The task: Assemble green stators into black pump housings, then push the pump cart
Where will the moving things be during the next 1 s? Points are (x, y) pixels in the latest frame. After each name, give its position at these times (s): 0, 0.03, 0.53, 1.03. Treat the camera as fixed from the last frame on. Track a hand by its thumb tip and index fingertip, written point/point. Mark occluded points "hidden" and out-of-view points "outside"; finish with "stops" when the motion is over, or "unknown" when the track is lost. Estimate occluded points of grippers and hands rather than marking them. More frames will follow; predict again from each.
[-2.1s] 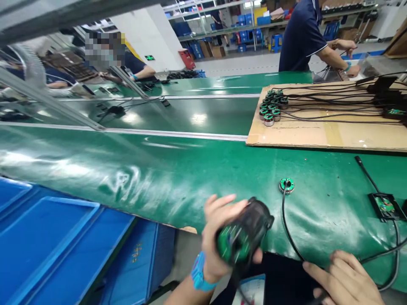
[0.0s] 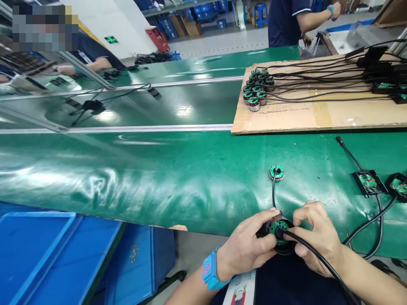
left hand: (275, 245)/(273, 245) (274, 245)/(273, 245) (269, 243)/(279, 244) (268, 240)/(278, 241)
right hand: (302, 254)/(294, 241) (301, 256)/(294, 242) (303, 281)/(293, 246) (315, 279)/(293, 258)

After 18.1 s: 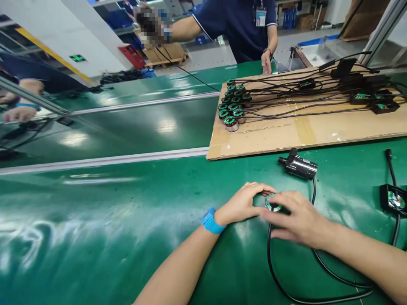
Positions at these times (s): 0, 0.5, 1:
right hand: (270, 228)/(264, 214) (284, 196)/(272, 191) (273, 219)/(269, 193)

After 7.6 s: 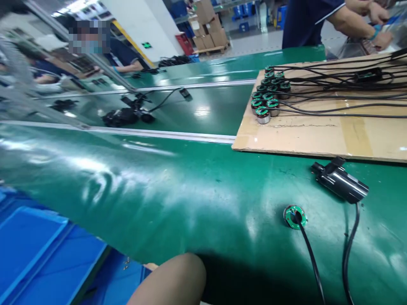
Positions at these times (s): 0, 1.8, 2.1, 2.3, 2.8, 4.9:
green stator with black cable: (295, 217) hidden hidden hidden (289, 208) hidden
black pump housing: hidden (155, 116) (153, 120) (143, 126) hidden hidden

